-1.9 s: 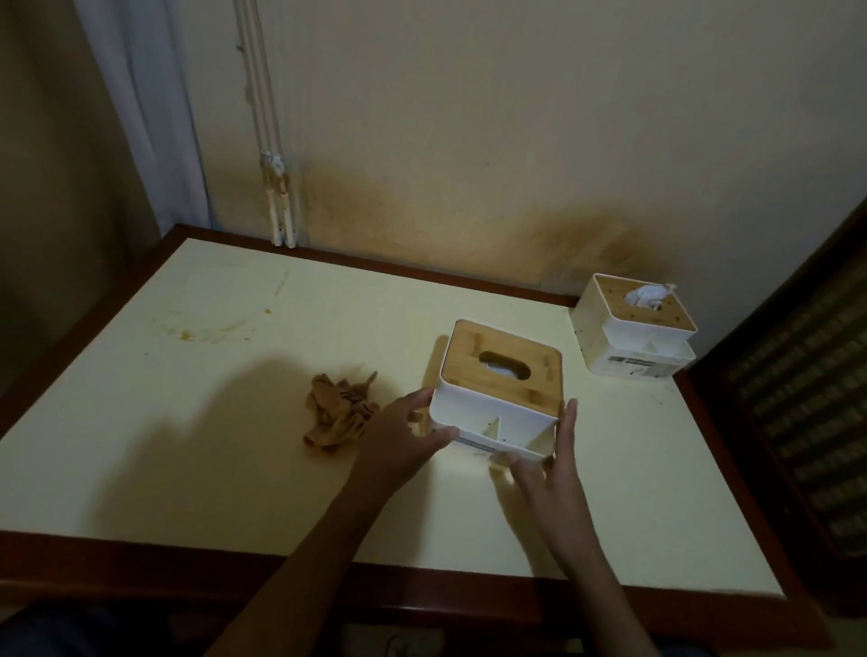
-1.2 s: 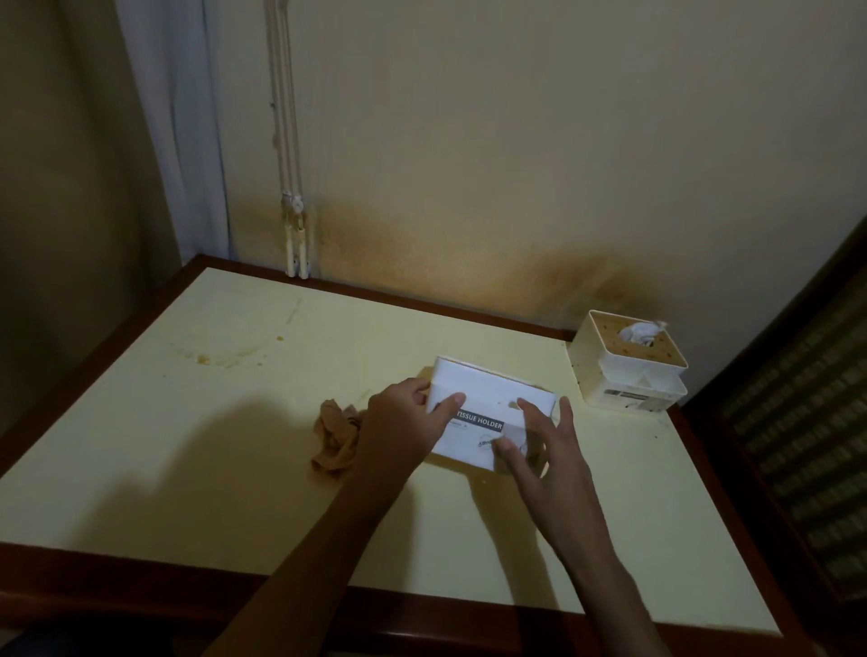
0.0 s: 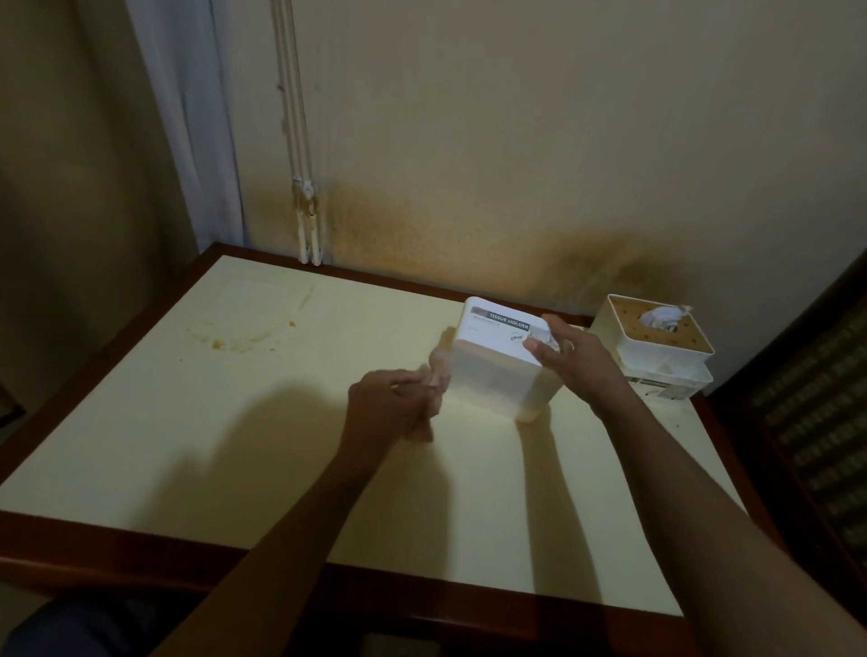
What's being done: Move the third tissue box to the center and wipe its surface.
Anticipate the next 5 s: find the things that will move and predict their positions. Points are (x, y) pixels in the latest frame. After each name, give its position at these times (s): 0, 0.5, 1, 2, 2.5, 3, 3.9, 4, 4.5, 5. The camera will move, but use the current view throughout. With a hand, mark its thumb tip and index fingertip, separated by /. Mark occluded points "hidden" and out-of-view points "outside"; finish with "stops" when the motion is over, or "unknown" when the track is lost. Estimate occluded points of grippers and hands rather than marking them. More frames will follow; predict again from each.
white tissue box with bamboo lid: (504, 358) (506, 358) (507, 357) (502, 356) (503, 360) (508, 380) (509, 427) stops
crumpled brown cloth: (427, 393) (475, 383) (486, 368) (482, 394) (427, 380) (417, 380) (398, 379) stops
left hand: (433, 386)/(440, 388) (465, 354)/(465, 340) (485, 342)/(479, 341) (495, 399)/(493, 401) (445, 402)/(441, 398) (452, 381)/(446, 369) (454, 484)/(441, 458) (459, 484)/(440, 453) (483, 432)/(479, 396) (467, 441)/(467, 433)
right hand: (528, 336)/(534, 316) (529, 336)/(537, 321) (533, 336)/(536, 323) (532, 333)/(537, 327) (533, 335)/(533, 329) (527, 402)/(560, 357) (519, 487)/(578, 437) (527, 483)/(582, 436) (512, 395)/(492, 391) (489, 394)/(505, 409)

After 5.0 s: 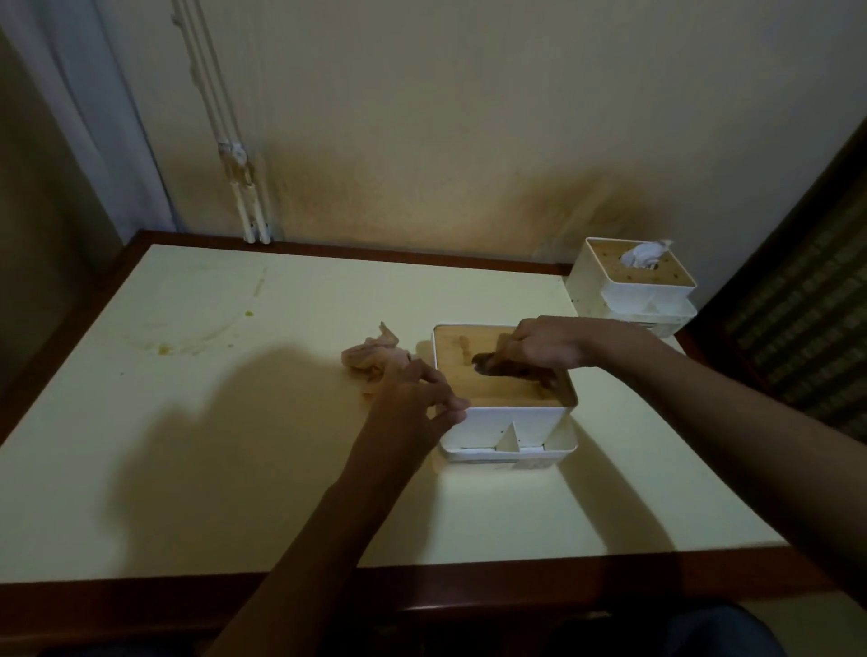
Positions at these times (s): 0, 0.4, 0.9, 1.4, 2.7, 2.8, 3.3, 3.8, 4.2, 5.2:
crumpled brown cloth: (375, 356) (375, 356) (375, 356) (375, 356) (392, 361) (393, 358) (274, 357) (147, 376) (134, 363) (197, 313)
left hand: (463, 414)/(462, 406) (465, 411)/(466, 402) (464, 409)/(465, 402) (466, 409)/(466, 402) (393, 377)/(390, 359) (387, 381)/(391, 355) (251, 360)/(248, 343) (138, 392)/(134, 364) (129, 369)/(124, 341) (212, 324)/(212, 293)
right hand: (480, 361)/(497, 373) (497, 362)/(521, 382) (510, 340)/(498, 358) (525, 326)/(505, 340) (502, 412)/(503, 408) (503, 411)/(504, 407) (388, 407)/(388, 360) (302, 392)/(310, 369) (304, 391)/(322, 358) (309, 390)/(323, 363)

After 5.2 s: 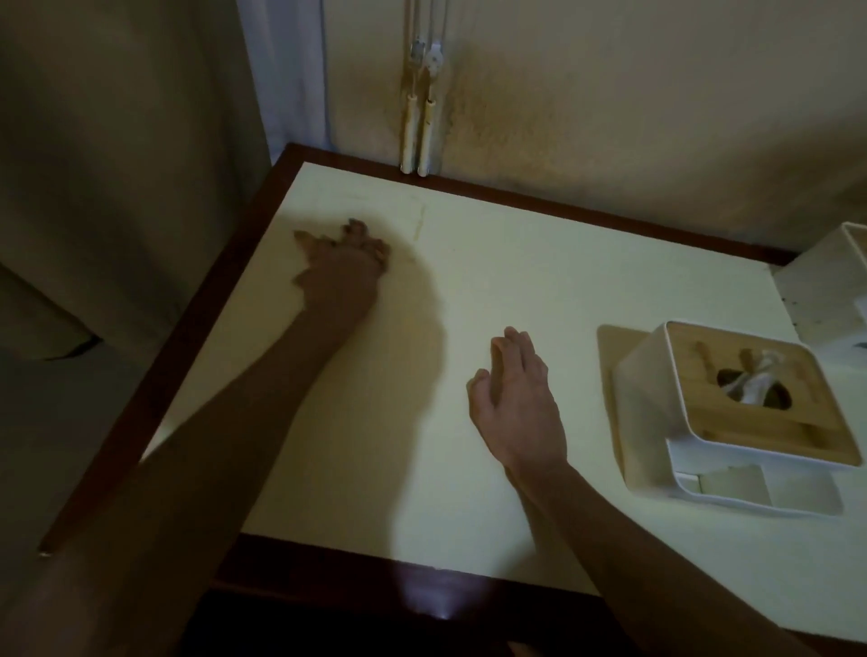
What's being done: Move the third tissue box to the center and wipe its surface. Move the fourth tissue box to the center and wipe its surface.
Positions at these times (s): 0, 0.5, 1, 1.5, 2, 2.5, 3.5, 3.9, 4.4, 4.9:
white tissue box with bamboo lid: (734, 417) (734, 417) (734, 417) (734, 417) (734, 417) (734, 417) (480, 192) (366, 197) (362, 198) (354, 192)
crumpled brown cloth: (345, 251) (330, 216) (394, 190) (407, 305) (330, 383) (343, 392) stops
white tissue sheet: (756, 379) (756, 379) (756, 379) (756, 379) (756, 379) (756, 379) (502, 138) (376, 153) (369, 150) (369, 153)
left hand: (366, 267)/(366, 231) (348, 260)/(358, 212) (418, 227)/(406, 178) (405, 295)/(416, 297) (399, 388)/(404, 340) (720, 482)/(662, 385) (445, 193)/(442, 159) (333, 185)/(333, 179) (321, 206)/(306, 176) (412, 227)/(406, 173)
right hand: (484, 370)/(496, 340) (476, 370)/(487, 331) (473, 369)/(485, 327) (479, 368)/(491, 327) (477, 368)/(486, 325) (845, 439)/outside (558, 200)/(540, 200) (414, 195)/(411, 207) (403, 193)/(404, 216) (546, 270)/(551, 257)

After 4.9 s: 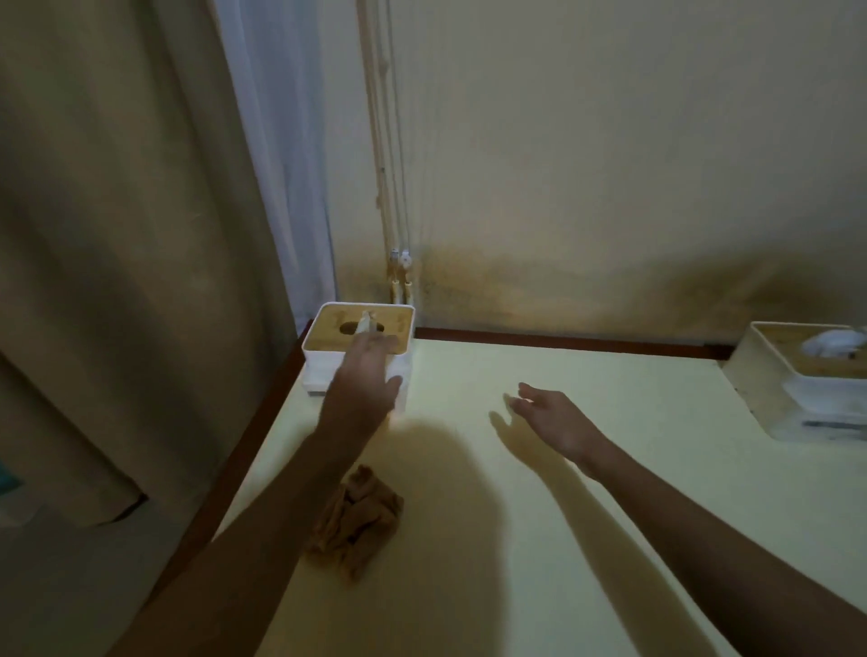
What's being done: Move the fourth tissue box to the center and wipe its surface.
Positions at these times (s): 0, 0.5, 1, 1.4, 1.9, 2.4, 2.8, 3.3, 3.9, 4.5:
white tissue box with bamboo lid: (805, 379) (805, 379) (791, 382) (803, 392) (695, 438) (647, 500) (645, 505) (645, 505) (645, 505) (652, 508)
crumpled brown cloth: (358, 520) (358, 520) (358, 520) (358, 520) (358, 520) (358, 520) (358, 520) (366, 506) (440, 492) (596, 442)
left hand: (401, 377)/(393, 340) (820, 424)/(771, 384) (845, 388)/(818, 358) (833, 399)/(795, 357) (700, 466)/(640, 396) (620, 512)/(571, 441) (481, 496)/(446, 448) (381, 547)/(353, 511) (430, 494)/(416, 455) (592, 414)/(572, 388)
right hand: (511, 395)/(518, 382) outside outside outside (824, 453)/(796, 421) (733, 517)/(711, 495) (667, 509)/(682, 438) (616, 481)/(612, 455) (635, 467)/(618, 462) (644, 477)/(621, 468)

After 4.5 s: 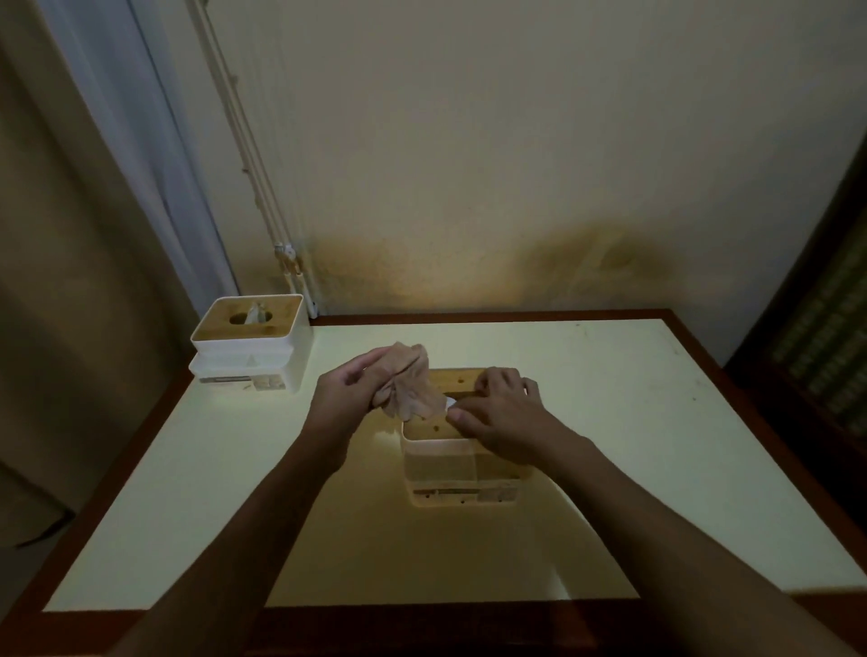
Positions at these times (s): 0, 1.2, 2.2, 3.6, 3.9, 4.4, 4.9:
white tissue box with bamboo lid: (465, 433) (464, 432) (466, 433) (445, 421) stops
crumpled brown cloth: (408, 383) (425, 377) (422, 384) (428, 362) (428, 372) (426, 436) (430, 387)
left hand: (393, 359)/(390, 343) (429, 384)/(434, 366) (432, 375)/(432, 367) (431, 356)/(438, 341) (434, 371)/(445, 356) (427, 440)/(444, 425) (435, 380)/(439, 369)
right hand: (451, 407)/(449, 407) (487, 441)/(485, 361) (488, 444)/(485, 360) (487, 445)/(491, 353) (490, 452)/(491, 362) stops

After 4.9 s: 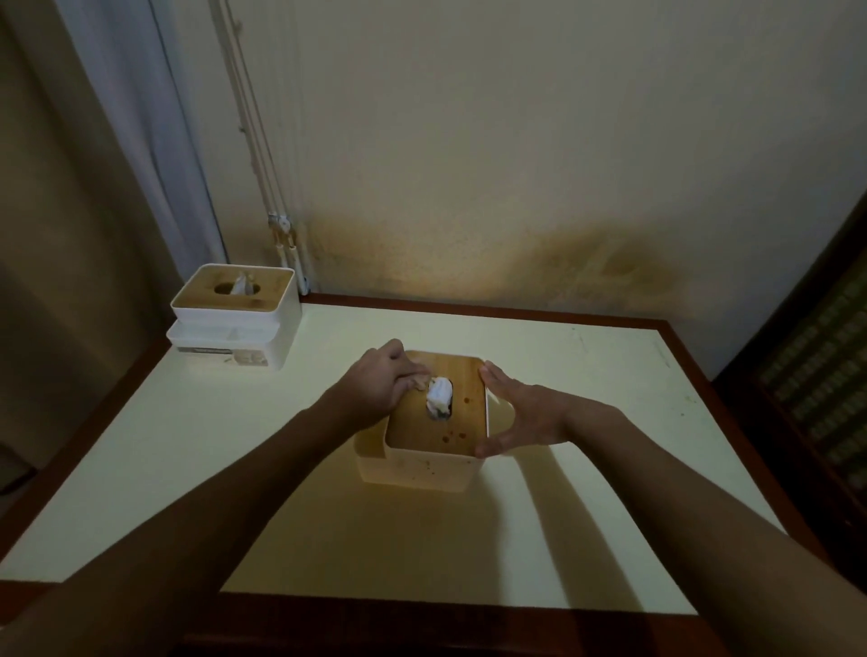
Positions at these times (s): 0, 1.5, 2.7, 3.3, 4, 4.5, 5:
white tissue box with bamboo lid: (428, 420) (493, 426) (488, 425) (434, 448) (435, 442) stops
crumpled brown cloth: (417, 379) (452, 374) (450, 432) (407, 371) (405, 451) (401, 379) (401, 459)
left hand: (424, 374)/(429, 362) (452, 379)/(469, 360) (454, 432)/(463, 430) (408, 367)/(413, 352) (403, 460)/(418, 449) (403, 374)/(406, 361) (398, 481)/(411, 455)
right hand: (473, 453)/(480, 359) (522, 437)/(525, 381) (523, 436)/(526, 383) (456, 497)/(451, 453) (459, 430)/(458, 384) stops

